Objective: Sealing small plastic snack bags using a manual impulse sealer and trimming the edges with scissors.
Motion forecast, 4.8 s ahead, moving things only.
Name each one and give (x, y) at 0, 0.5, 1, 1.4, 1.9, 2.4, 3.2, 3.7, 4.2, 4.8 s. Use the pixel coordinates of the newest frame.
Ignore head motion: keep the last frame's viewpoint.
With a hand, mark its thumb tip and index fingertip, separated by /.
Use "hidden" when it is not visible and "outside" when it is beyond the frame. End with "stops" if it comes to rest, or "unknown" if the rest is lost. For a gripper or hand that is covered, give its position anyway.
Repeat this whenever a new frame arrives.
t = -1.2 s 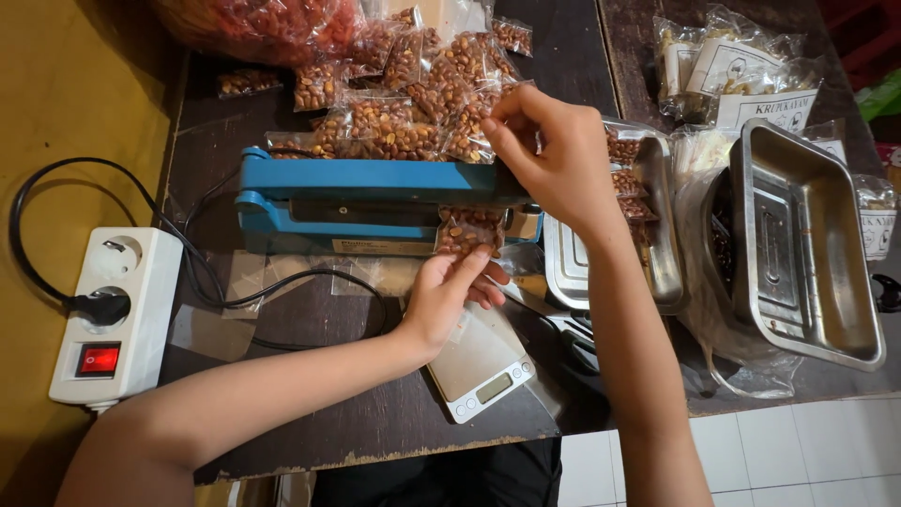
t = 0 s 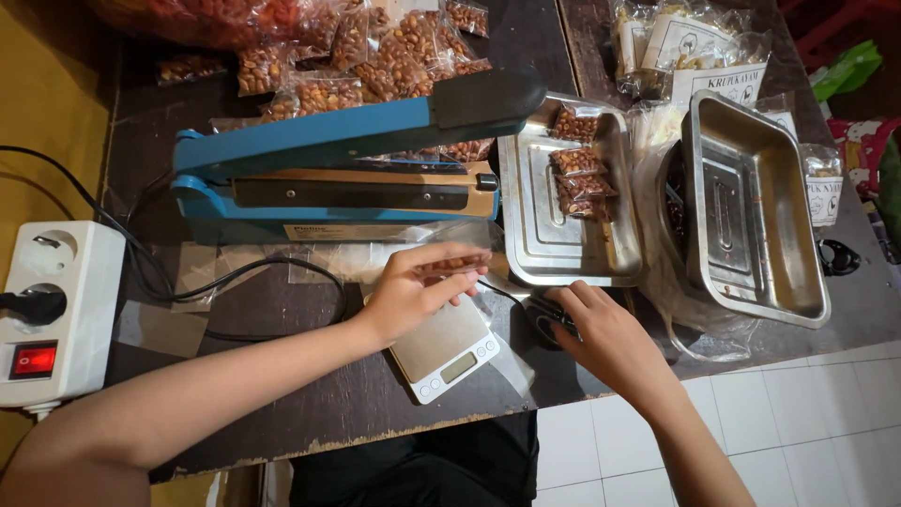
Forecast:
small clear bag of peanuts: (453, 263) (449, 264) (452, 263) (457, 267) (461, 283) (461, 285) (464, 293) (465, 295) (463, 293) (455, 285)
black-handled scissors: (535, 308) (532, 312) (578, 295) (579, 317) (551, 306) (547, 303) (542, 305) (542, 306) (534, 308) (516, 298)
left hand: (476, 276)/(486, 250) (469, 259)/(484, 231) (459, 252)/(475, 242) (468, 259)/(485, 255) (490, 287)/(489, 278) (485, 289)/(487, 280) (491, 301)/(494, 291) (492, 302)/(496, 290) (490, 291)/(502, 266) (472, 258)/(472, 256)
right hand: (557, 328)/(552, 302) (549, 327)/(549, 304) (613, 340)/(611, 291) (600, 375)/(573, 306) (567, 355)/(532, 296) (569, 347)/(538, 302) (560, 345)/(538, 308) (559, 347)/(532, 308) (535, 333)/(530, 291) (542, 320)/(542, 310)

